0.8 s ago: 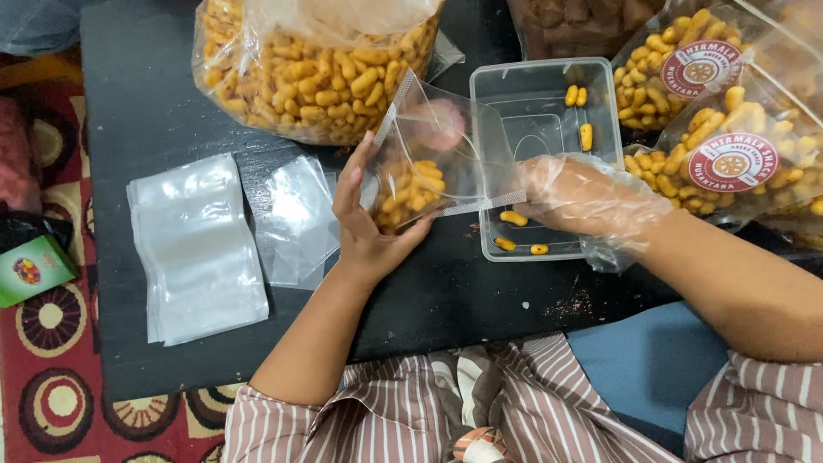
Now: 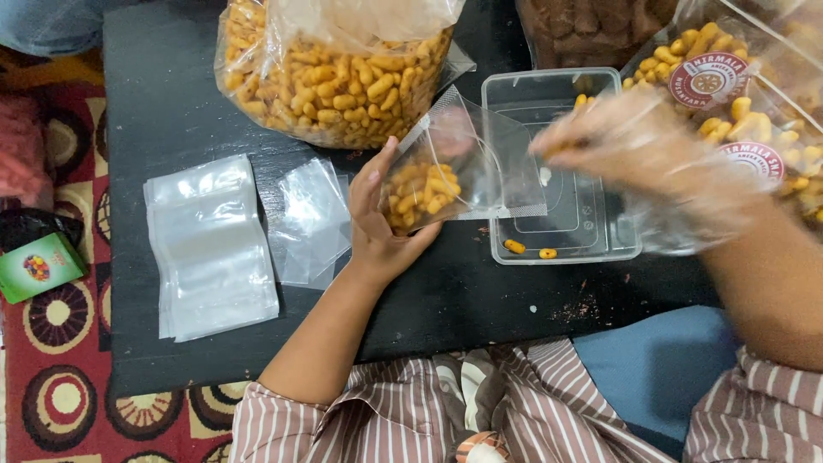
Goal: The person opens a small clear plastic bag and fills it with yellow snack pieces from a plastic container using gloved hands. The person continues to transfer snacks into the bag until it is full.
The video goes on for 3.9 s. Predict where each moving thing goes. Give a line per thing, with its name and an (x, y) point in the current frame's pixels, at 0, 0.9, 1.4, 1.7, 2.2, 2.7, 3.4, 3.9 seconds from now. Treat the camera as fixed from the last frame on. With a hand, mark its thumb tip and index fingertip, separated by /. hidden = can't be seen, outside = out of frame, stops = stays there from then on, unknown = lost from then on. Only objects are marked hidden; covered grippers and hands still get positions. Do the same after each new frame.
small clear zip bag with snacks: (450, 170) (437, 161) (437, 159) (429, 159) (395, 171) (401, 166) (412, 172) (412, 172)
pair of yellow snack pieces: (530, 250) (530, 250) (512, 250) (499, 257) (495, 241) (494, 249) (485, 253) (489, 230)
left hand: (440, 209)/(378, 175) (441, 206)/(358, 172) (443, 206)/(359, 169) (441, 207)/(350, 168) (432, 203)/(335, 174) (439, 196)/(332, 174) (442, 207)/(352, 189) (440, 204)/(354, 189)
right hand: (552, 161)/(538, 148) (556, 226)/(543, 224) (531, 257)/(497, 240) (509, 257)/(484, 244) (504, 236)/(495, 236) (497, 251)/(489, 247) (483, 265)/(477, 257) (490, 245)/(485, 242)

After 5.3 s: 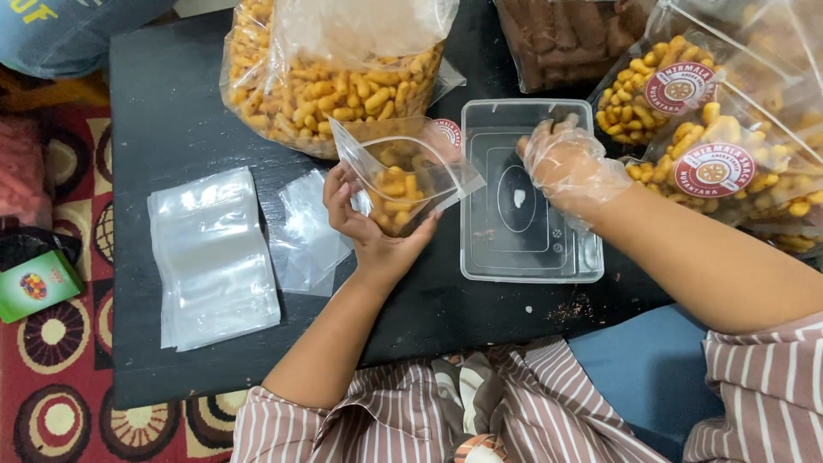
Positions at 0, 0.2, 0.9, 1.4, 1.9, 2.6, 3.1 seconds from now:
yellow snack piece: (569, 122) (569, 122) (569, 122) (521, 175) (497, 175) (390, 176) hidden
yellow snack piece: (573, 157) (573, 157) (573, 157) (573, 157) (573, 157) (573, 157) (511, 232)
left hand: (440, 206)/(341, 182) (439, 207)/(343, 183) (438, 207)/(341, 185) (437, 205)/(338, 183) (438, 203)/(340, 183) (440, 213)/(358, 195) (436, 207)/(354, 192)
right hand: (556, 166)/(543, 135) (543, 151)/(541, 141) (594, 160)/(586, 155) (535, 148)/(538, 168) (502, 170)/(503, 165) (420, 149)/(419, 121) (518, 229)/(516, 236)

